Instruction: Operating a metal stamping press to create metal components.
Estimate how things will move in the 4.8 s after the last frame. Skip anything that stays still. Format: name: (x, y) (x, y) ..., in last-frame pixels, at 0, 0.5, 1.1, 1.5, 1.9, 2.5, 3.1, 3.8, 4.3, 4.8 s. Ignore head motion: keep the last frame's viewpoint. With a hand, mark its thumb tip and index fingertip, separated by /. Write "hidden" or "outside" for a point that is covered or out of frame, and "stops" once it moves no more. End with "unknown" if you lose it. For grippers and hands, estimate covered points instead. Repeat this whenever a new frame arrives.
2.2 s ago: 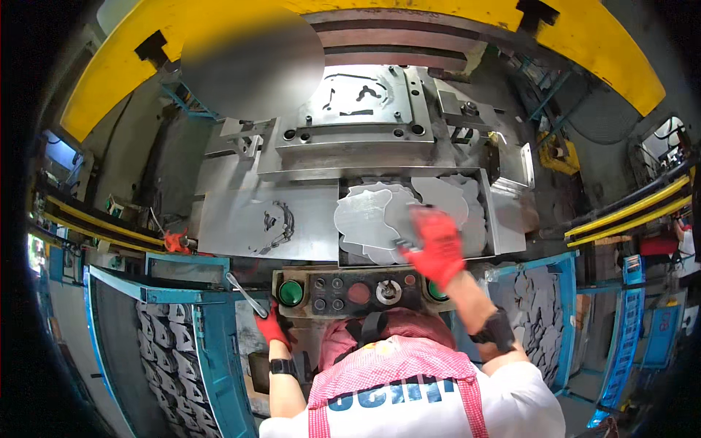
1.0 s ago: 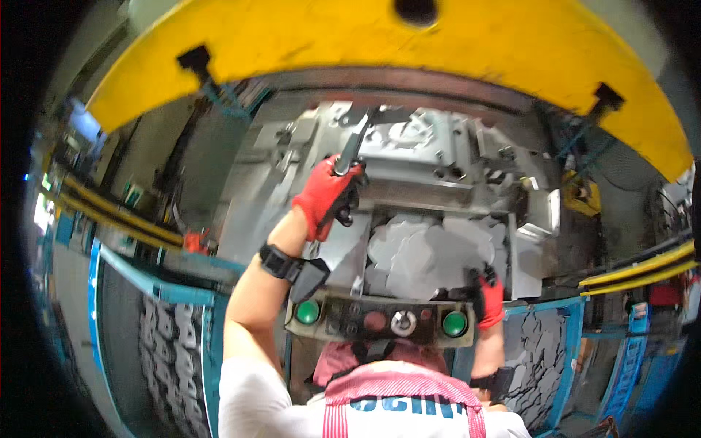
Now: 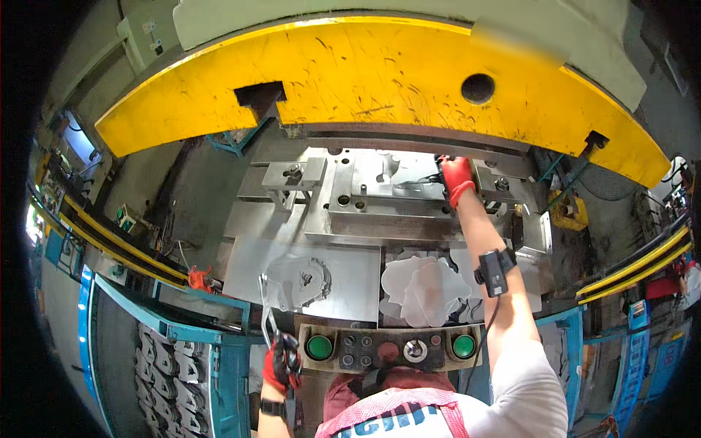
metal tongs: (267, 312) (285, 335) (286, 336) (290, 329) (288, 334) (274, 341) (395, 185) (288, 304) (273, 300) (283, 333)
flat gray metal plate: (416, 171) (410, 168) (410, 168) (410, 168) (410, 168) (410, 168) (415, 170) (291, 275) (298, 280) (298, 280)
flat gray metal plate: (434, 291) (434, 291) (434, 291) (434, 291) (434, 291) (436, 282) (468, 278) (473, 281) (420, 169) (409, 171)
left hand: (277, 337)/(289, 348) (302, 348)/(297, 349) (310, 352)/(288, 345) (314, 347)/(297, 340) (310, 347)/(293, 339) (305, 358)/(284, 353) (396, 208)/(387, 210) (295, 333)/(290, 330) (284, 329)/(294, 337) (302, 346)/(296, 348)
right hand: (437, 158)/(445, 157) (484, 233)/(503, 209) (459, 345)/(470, 335) (460, 345)/(473, 337) (461, 343)/(471, 336) (428, 295)/(434, 252) (497, 291)/(498, 282) (500, 286)/(501, 273) (451, 164)/(456, 157) (490, 235)/(506, 216)

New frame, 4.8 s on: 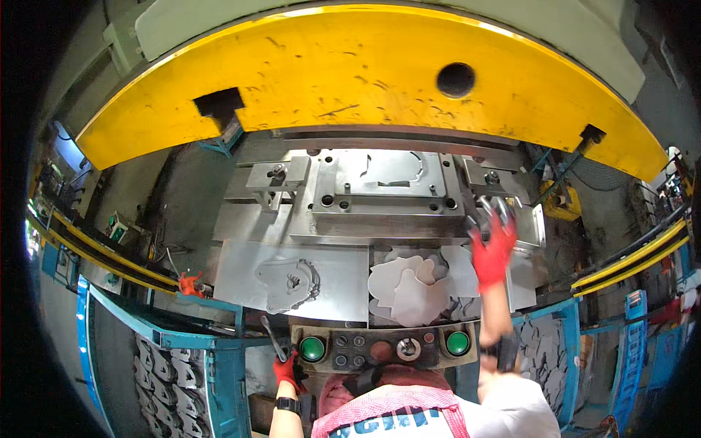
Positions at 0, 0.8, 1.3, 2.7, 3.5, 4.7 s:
metal tongs: (274, 338) (281, 334) (279, 334) (382, 180) (274, 312) (282, 338)
flat gray metal plate: (392, 168) (392, 168) hidden (394, 165) (277, 279) (279, 283)
flat gray metal plate: hidden (452, 267) (452, 267) (464, 269) (474, 269) (390, 170)
left hand: (293, 351)/(288, 352) (308, 349)/(289, 344) (304, 345)/(293, 341) (383, 209)/(373, 212) (279, 343)/(274, 339) (305, 349)/(293, 345)
right hand: (477, 232)/(493, 212) (455, 342)/(464, 335) (457, 343)/(467, 337) (489, 278)/(492, 264) (498, 274)/(501, 265) (519, 287)/(534, 276)

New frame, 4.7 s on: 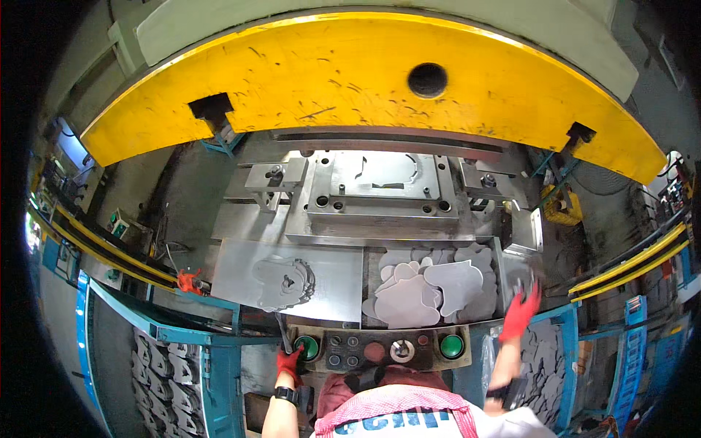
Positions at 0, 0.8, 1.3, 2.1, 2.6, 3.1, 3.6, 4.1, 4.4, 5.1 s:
metal tongs: (284, 333) (284, 331) (287, 326) (348, 245) (362, 184) (278, 305) (259, 310) (279, 333) stops
flat gray metal plate: (388, 170) (388, 170) (388, 170) (388, 170) (376, 165) (285, 278) stops
flat gray metal plate: (455, 285) (455, 285) (455, 285) (457, 286) (461, 289) (476, 266) (407, 171) (396, 169) stops
left hand: (306, 344)/(294, 340) (310, 347)/(292, 339) (307, 344)/(294, 337) (348, 282)/(345, 279) (366, 208)/(363, 218) (283, 329)/(283, 333) (270, 340)/(279, 346) (298, 348)/(291, 346) (312, 346)/(298, 339) (308, 348)/(291, 337)
right hand: (519, 294)/(533, 283) (453, 344)/(465, 334) (454, 344)/(468, 336) (465, 294)/(494, 269) (492, 292)/(497, 280) (504, 276)/(509, 265) (428, 158)/(434, 160) (493, 258)/(513, 237) (472, 350)/(478, 343) (452, 347)/(466, 341)

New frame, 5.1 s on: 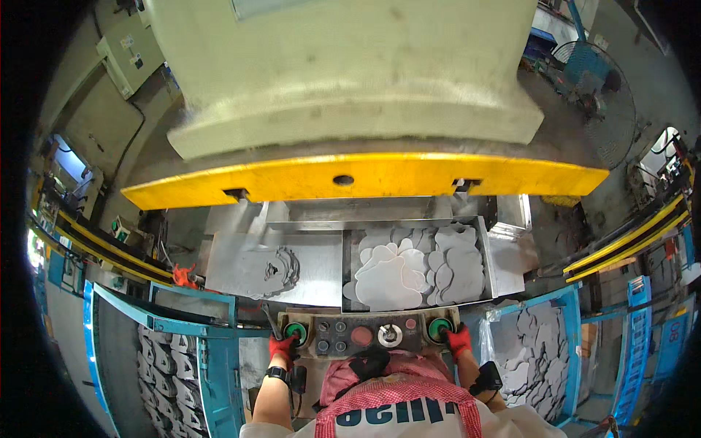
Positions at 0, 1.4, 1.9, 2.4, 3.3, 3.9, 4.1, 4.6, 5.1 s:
metal tongs: (272, 322) (280, 271) (340, 167) (249, 291) (249, 298) (273, 324) (278, 321) (275, 320) (272, 323)
flat gray metal plate: (364, 152) (364, 152) (355, 154) (253, 257) (262, 270) stops
flat gray metal plate: (388, 285) (401, 273) (397, 280) (411, 274) (381, 151) (359, 151) stops
left hand: (297, 338)/(281, 329) (309, 307)/(287, 288) (345, 189)/(341, 195) (258, 320)/(257, 319) (261, 324)/(272, 333) (289, 338)/(282, 339) (296, 334)/(284, 328) stops
right hand: (442, 330)/(457, 323) (388, 257)/(381, 239) (404, 291)/(390, 252) (409, 285)/(398, 242) (412, 138)/(413, 139) (482, 230)/(494, 210) (510, 303)/(523, 298) (445, 330)/(457, 324) (442, 329)/(454, 323)

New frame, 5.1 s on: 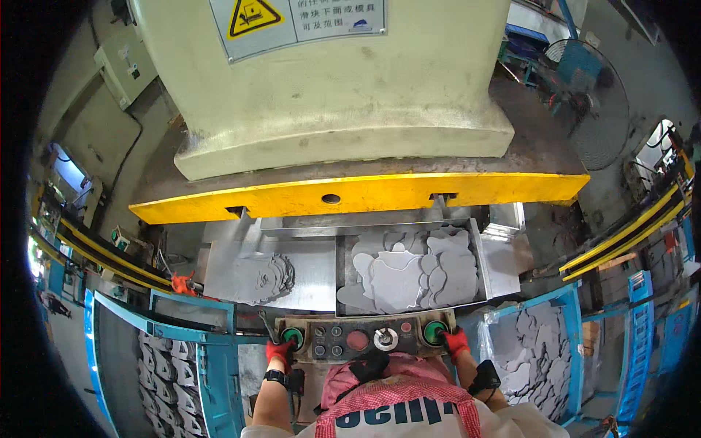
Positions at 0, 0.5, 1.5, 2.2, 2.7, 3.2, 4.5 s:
metal tongs: (269, 328) (260, 330) (334, 201) (253, 268) (257, 294) (290, 257) (248, 227)
flat gray metal plate: (349, 157) (349, 157) (349, 157) (256, 227) (259, 276) stops
flat gray metal plate: hidden hidden (439, 265) (422, 274) (411, 267) (346, 250) (353, 157)
left hand: (294, 342)/(279, 336) (278, 338)/(275, 339) (335, 234)/(332, 233) (254, 303)/(254, 301) (273, 320)/(280, 320) (321, 291)/(328, 289) (242, 254)/(240, 255)
right hand: (439, 332)/(451, 325) (482, 313)/(498, 302) (454, 271)/(455, 254) (438, 266)/(436, 255) (429, 251)/(423, 239) (378, 265)/(383, 240) (462, 283)/(469, 267)

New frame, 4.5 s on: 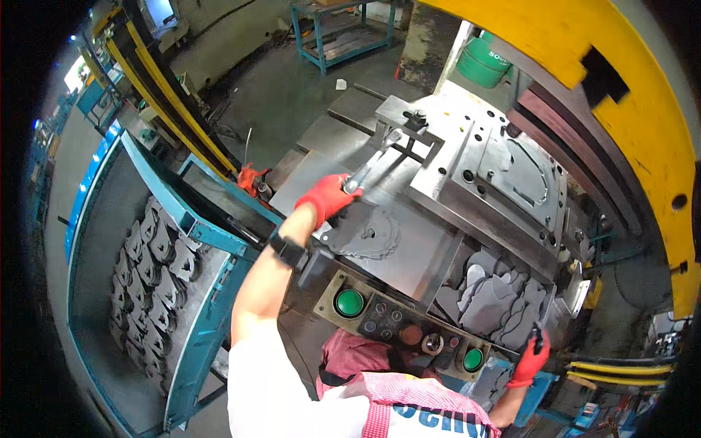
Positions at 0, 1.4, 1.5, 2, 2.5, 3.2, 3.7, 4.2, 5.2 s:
metal tongs: (370, 163) (350, 203) (380, 173) (423, 316) (297, 257) (317, 267) (311, 262) (309, 265) (324, 256)
left hand: (362, 195)/(354, 192) (388, 167)/(391, 159) (390, 172)/(392, 147) (409, 355)/(416, 344) (325, 300)/(322, 293) (338, 297)/(314, 281) (332, 292)/(307, 277) (328, 294)/(306, 279) (345, 310)/(350, 319)
right hand: (531, 338)/(542, 328) (527, 356)/(517, 351) (526, 341)/(520, 334) (432, 323)/(433, 309) (528, 348)/(538, 341) (463, 355)/(476, 349) (461, 354)/(476, 350) (460, 353)/(476, 349) (511, 341)/(539, 318)

